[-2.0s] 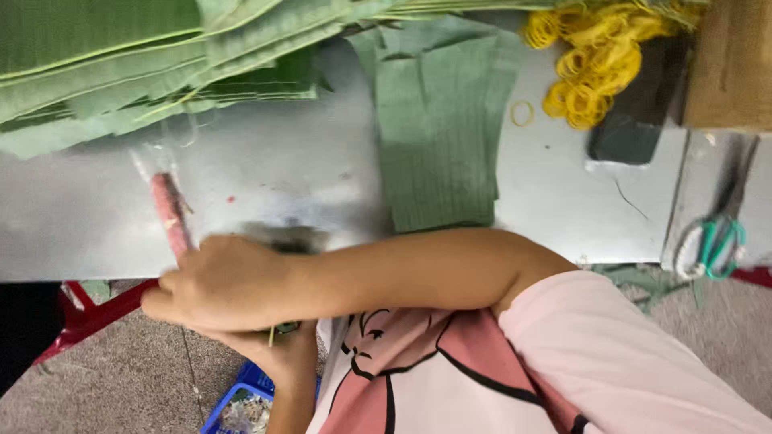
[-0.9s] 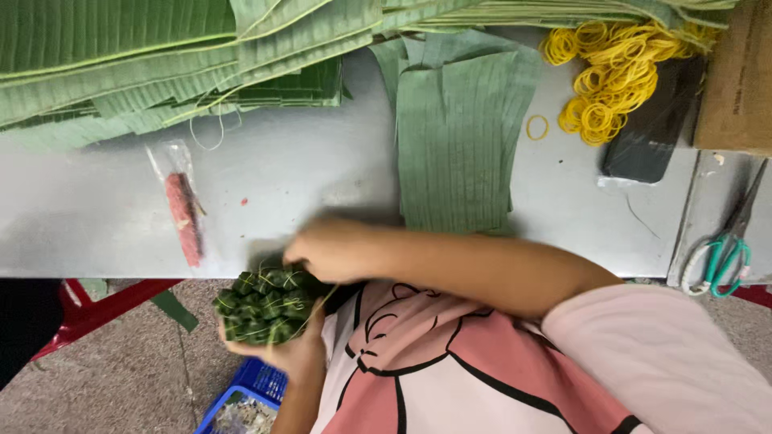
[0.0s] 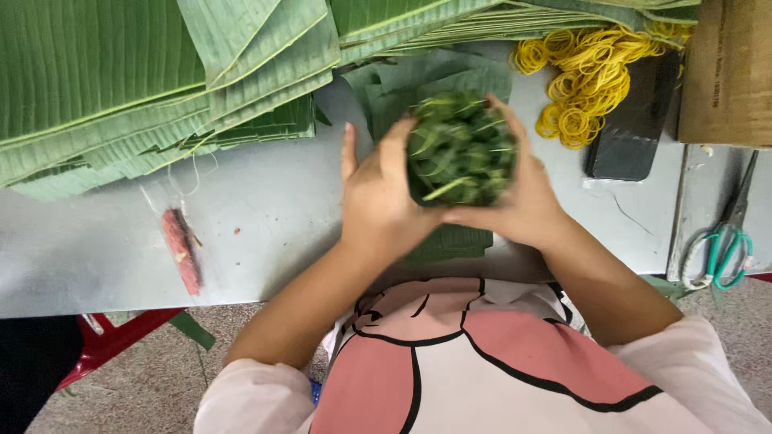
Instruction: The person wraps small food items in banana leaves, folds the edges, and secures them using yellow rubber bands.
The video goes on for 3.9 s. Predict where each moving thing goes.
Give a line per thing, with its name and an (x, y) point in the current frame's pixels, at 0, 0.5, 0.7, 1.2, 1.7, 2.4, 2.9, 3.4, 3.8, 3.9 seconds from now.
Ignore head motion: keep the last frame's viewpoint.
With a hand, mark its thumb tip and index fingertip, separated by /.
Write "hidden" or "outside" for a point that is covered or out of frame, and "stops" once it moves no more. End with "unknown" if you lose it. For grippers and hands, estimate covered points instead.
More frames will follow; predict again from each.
stack of pale banana leaf pieces: (256, 39) (277, 37) (295, 30) (330, 39) (376, 50) (665, 239) (545, 129) (627, 210) (654, 235) (646, 239)
teal-handled scissors: (727, 231) (727, 231) (727, 231) (727, 231) (727, 231) (692, 258) (675, 271) (648, 307) (648, 341) (637, 347)
left hand: (467, 204)/(411, 111) outside outside unknown
right hand: (461, 207)/(489, 110) (585, 14)/outside (415, 160)/(393, 145) (421, 118)/(418, 57) (398, 78)/(396, 54) (676, 245)/(696, 214) (663, 286)/(688, 280) (659, 333)/(609, 325) (646, 347)/(619, 343) (630, 346)/(606, 349)

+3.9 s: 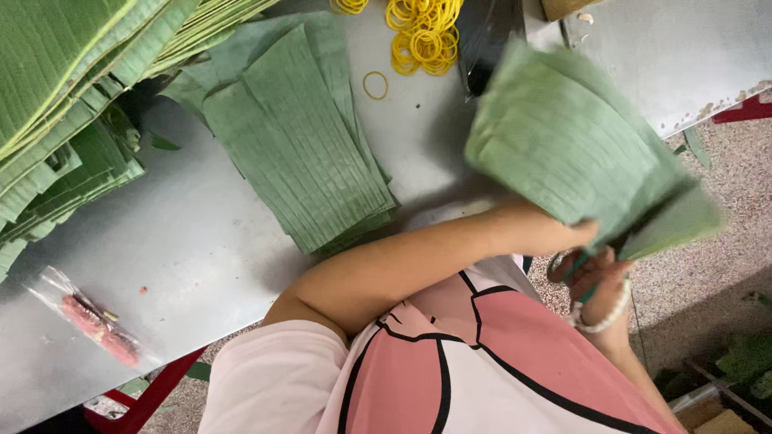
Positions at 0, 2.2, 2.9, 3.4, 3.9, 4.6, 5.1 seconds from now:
stack of pale banana leaf pieces: (572, 142) (289, 157) stops
teal-handled scissors: (607, 251) (528, 183) stops
large green banana leaf: (51, 46) (264, 64) (151, 84) (38, 105) stops
dark green banana leaf wrapper: hidden hidden hidden (313, 102) (325, 233) (258, 139) (287, 159)
left hand: (598, 224)/(594, 216) (98, 171)/(137, 142) outside (300, 200)/(332, 185) (338, 209)/(354, 193) (281, 221)/(253, 198) (93, 314)/(89, 335)
right hand: (595, 256)/(576, 264) outside unknown

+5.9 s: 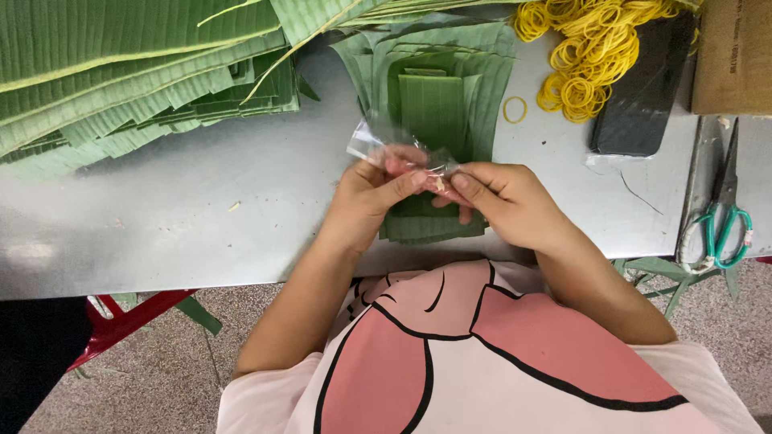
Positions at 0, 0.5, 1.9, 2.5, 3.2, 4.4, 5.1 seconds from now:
dark green banana leaf wrapper: (432, 123) (432, 123) (431, 130) (430, 154) (427, 144) (432, 95) (451, 157)
left hand: (415, 171)/(417, 160) (386, 177)/(386, 167) (421, 177)/(419, 157) (424, 242)/(423, 226) (426, 184)/(424, 157) (424, 120)/(420, 81) (471, 176)/(468, 133)
right hand: (457, 182)/(435, 181) (467, 193)/(456, 182) (448, 181)/(445, 157) (446, 204)/(440, 170) (441, 184)/(441, 155) (453, 114)/(440, 82) (500, 164)/(503, 114)

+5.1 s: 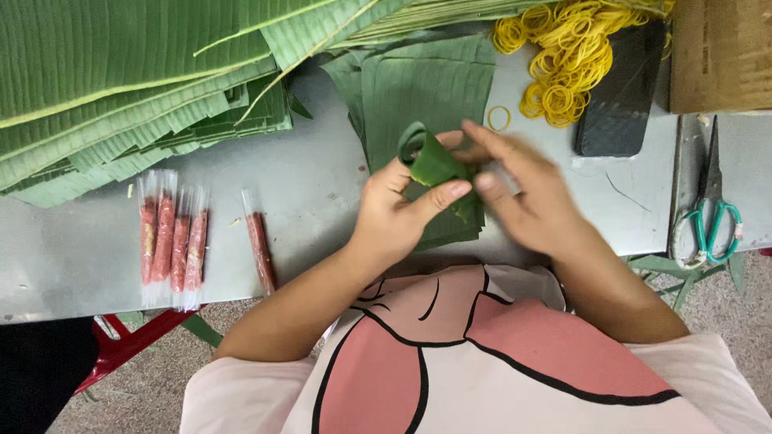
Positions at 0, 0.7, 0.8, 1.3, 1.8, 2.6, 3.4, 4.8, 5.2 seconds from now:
dark green banana leaf wrapper: (437, 166) (469, 139) (473, 138) (442, 141) (476, 177) (479, 178) (462, 138) (444, 130) (454, 130)
left hand: (458, 184)/(453, 142) (474, 173)/(475, 94) (474, 168)/(471, 91) (457, 204)/(423, 103) (445, 170)/(468, 135) (453, 215)/(484, 138) (475, 184)/(425, 77) (442, 183)/(437, 79) (454, 189)/(429, 79)
right hand: (486, 171)/(487, 120) (465, 210)/(471, 151) (458, 202)/(465, 140) (459, 190)/(442, 133) (455, 184)/(455, 151) (509, 140)/(470, 132) (603, 37)/(611, 21) (469, 130)/(474, 123) (517, 156)/(495, 149)

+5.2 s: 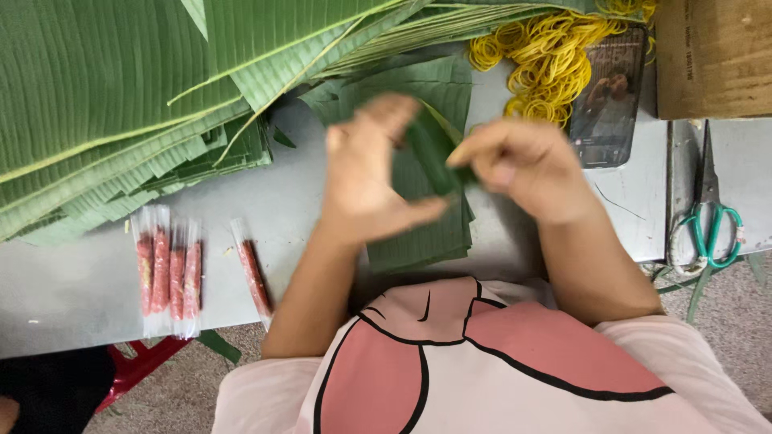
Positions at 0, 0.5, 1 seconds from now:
dark green banana leaf wrapper: (434, 149) (429, 150) (427, 202)
yellow rubber band: (444, 125) (416, 145) (448, 141)
left hand: (441, 204)/(406, 105) (430, 188)/(433, 111) (458, 215)/(378, 173)
right hand: (495, 172)/(474, 166) (438, 203)/(440, 194) (458, 169)/(427, 126)

